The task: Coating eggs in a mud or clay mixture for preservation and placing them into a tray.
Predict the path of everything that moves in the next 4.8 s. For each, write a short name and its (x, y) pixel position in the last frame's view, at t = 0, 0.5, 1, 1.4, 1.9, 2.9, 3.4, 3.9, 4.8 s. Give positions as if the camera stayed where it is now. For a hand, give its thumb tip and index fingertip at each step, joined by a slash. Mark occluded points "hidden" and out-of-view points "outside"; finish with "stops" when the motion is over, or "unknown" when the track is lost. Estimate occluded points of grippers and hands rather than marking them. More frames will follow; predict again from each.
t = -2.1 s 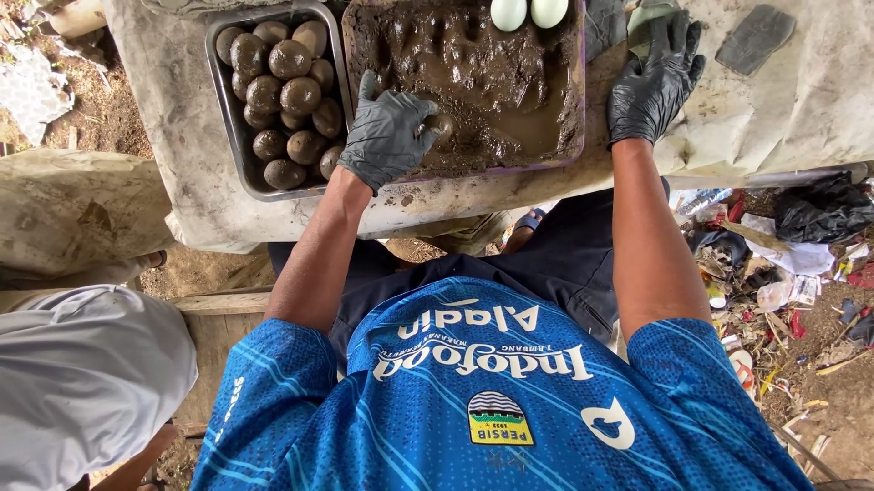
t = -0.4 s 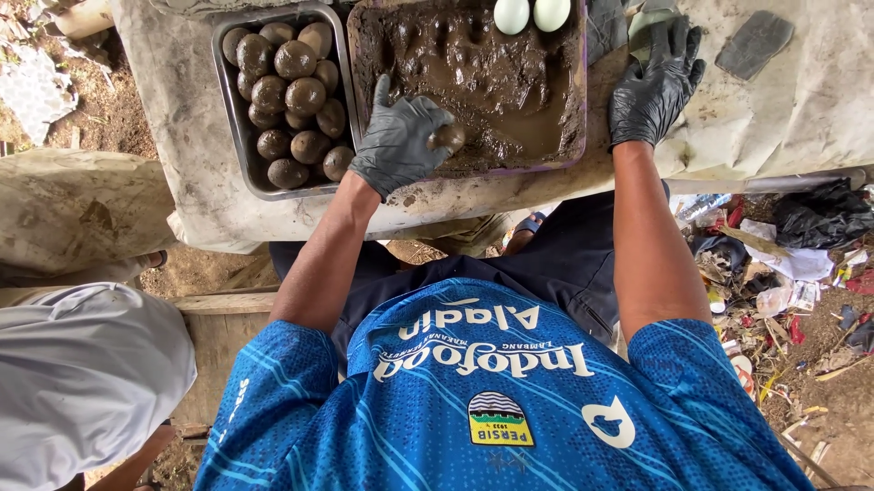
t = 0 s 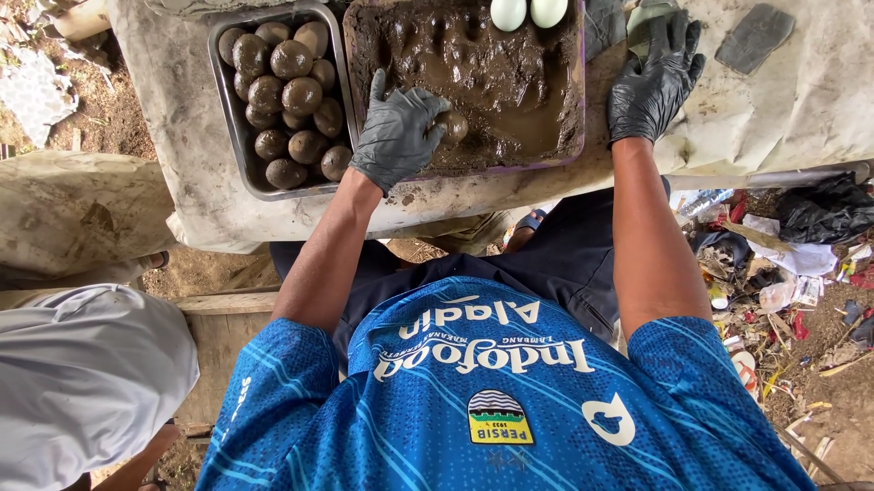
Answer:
mud-coated egg: (452, 127) (452, 113) (460, 141) (460, 129) (451, 138) (456, 119) (459, 133) (389, 137) (276, 136)
left hand: (448, 126)/(449, 106) (456, 106)/(448, 91) (467, 146)/(456, 127) (463, 143)/(447, 96) (459, 122)/(443, 132) (455, 120)/(449, 102) (464, 134)/(451, 130) (404, 146)/(389, 109) (294, 146)/(270, 113)
right hand: (633, 60)/(676, 39) (632, 57)/(674, 41) (632, 56)/(662, 18) (633, 59)/(664, 30) (636, 58)/(669, 19) (631, 60)/(665, 34) (633, 56)/(667, 22) (635, 45)/(673, 31) (647, 64)/(671, 18)

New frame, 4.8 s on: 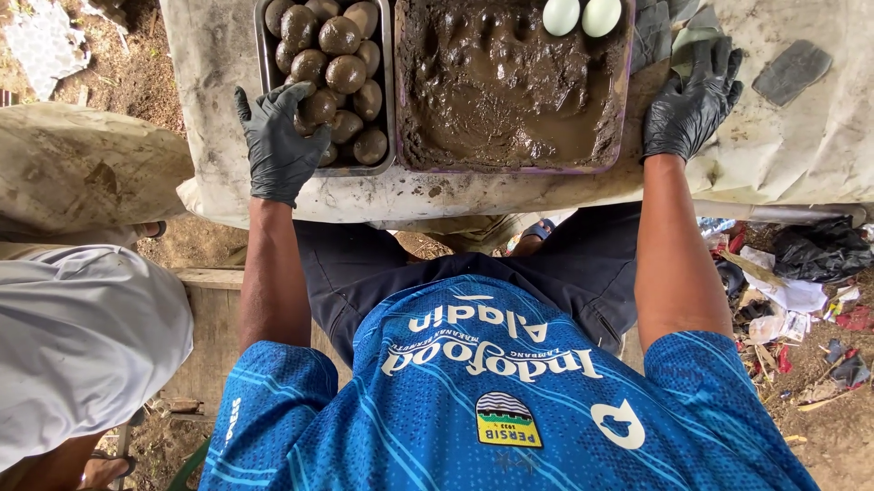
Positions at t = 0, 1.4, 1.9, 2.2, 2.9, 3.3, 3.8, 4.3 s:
pale blue-green egg: (561, 15) (561, 15) (563, 12) (565, 18) (482, 113) (512, 117) (515, 127) (507, 129)
left hand: (331, 122)/(312, 85) (516, 56)/(508, 36) (577, 26)/outside (571, 28)/outside (489, 126)/(492, 97) (513, 129)/(520, 98) (514, 138)/(517, 112) (510, 135)/(497, 120)
right hand: (681, 85)/(712, 43) (675, 70)/(718, 54) (665, 70)/(703, 68) (676, 74)/(706, 37) (669, 77)/(705, 61) (674, 74)/(705, 53) (670, 78)/(705, 60) (669, 73)/(701, 63)

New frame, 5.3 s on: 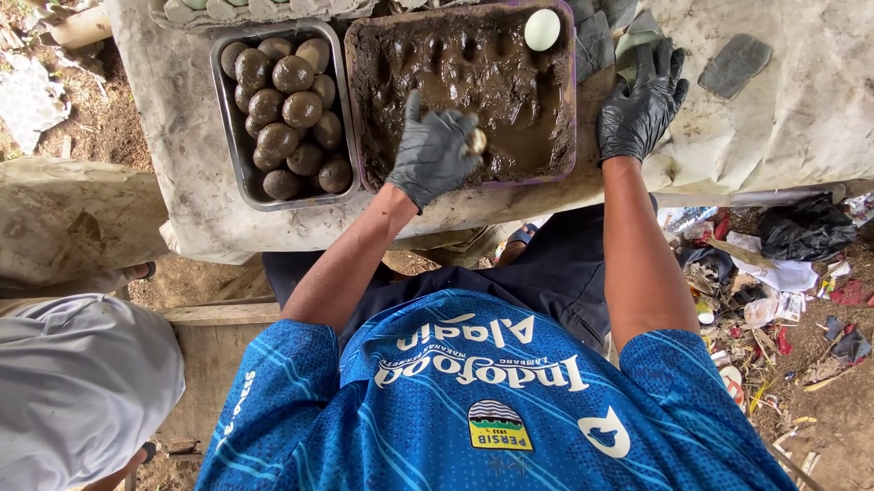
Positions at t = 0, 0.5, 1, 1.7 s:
pale blue-green egg: (472, 140) (469, 134) (450, 150) (460, 148)
left hand: (439, 103)/(454, 113) (475, 139)/(464, 135) (454, 150)/(448, 146) (469, 158)/(464, 124)

